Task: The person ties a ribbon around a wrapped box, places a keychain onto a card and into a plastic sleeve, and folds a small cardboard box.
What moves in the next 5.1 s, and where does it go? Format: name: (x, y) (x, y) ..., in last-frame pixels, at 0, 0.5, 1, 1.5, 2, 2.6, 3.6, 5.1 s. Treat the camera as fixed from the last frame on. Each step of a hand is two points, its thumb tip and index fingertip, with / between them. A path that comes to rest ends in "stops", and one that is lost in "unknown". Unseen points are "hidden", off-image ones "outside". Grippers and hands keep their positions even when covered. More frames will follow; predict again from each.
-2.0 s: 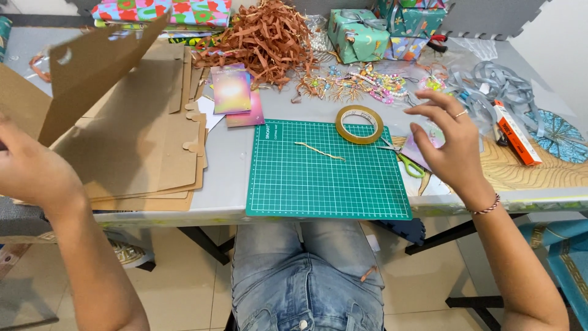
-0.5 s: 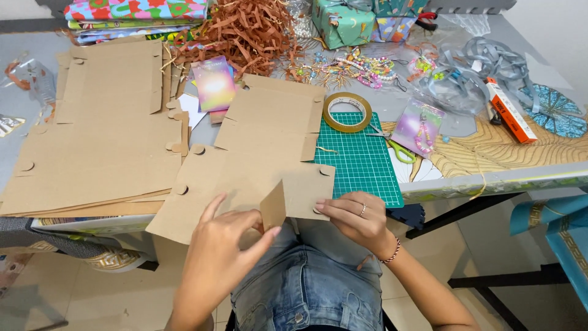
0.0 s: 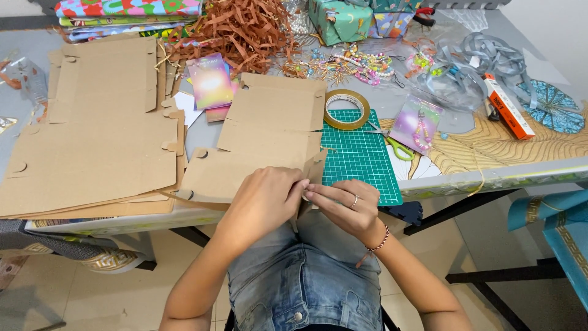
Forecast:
brown cardboard folding box: (259, 147) (260, 146) (259, 144) (260, 145) (251, 145) (247, 141) (248, 144) (256, 159)
left hand: (301, 183)/(298, 195) (301, 179)/(304, 186) (302, 175)/(304, 180) (308, 178)/(301, 159) (290, 146)/(288, 145) (292, 153)/(296, 157) (281, 166)/(282, 164) (290, 194)/(295, 165)
right hand: (315, 194)/(306, 195) (314, 184)/(305, 190) (314, 188)/(304, 196) (329, 143)/(319, 135) (305, 149)/(305, 151) (312, 154)/(293, 145) (313, 170)/(309, 172) (307, 174)/(305, 175)

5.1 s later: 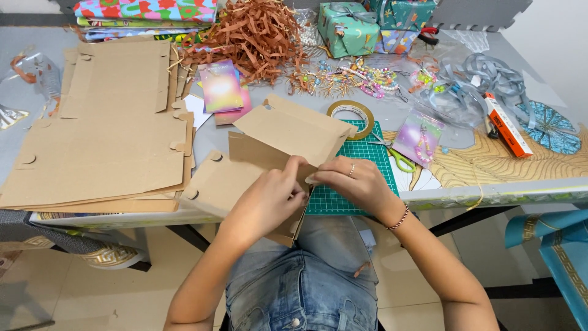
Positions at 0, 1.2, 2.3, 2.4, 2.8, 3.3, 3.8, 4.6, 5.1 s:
brown cardboard folding box: (268, 161) (278, 161) (290, 150) (286, 153) (283, 151) (284, 152) (283, 152) (284, 154) (280, 156)
left hand: (299, 197)/(306, 169) (260, 257)/(264, 218) (295, 193)/(310, 182) (300, 192)/(315, 183) (318, 192)/(331, 187) (325, 197)/(339, 187) (323, 200)/(344, 191) (334, 189)/(346, 191) (329, 189)/(343, 184)
right hand: (317, 179)/(315, 180) (331, 204)/(330, 183) (316, 240)/(302, 241) (325, 241)/(312, 243) (335, 212)/(330, 209) (344, 198)/(335, 208) (344, 195)/(339, 205) (349, 192)/(345, 202) (341, 197)/(340, 197)

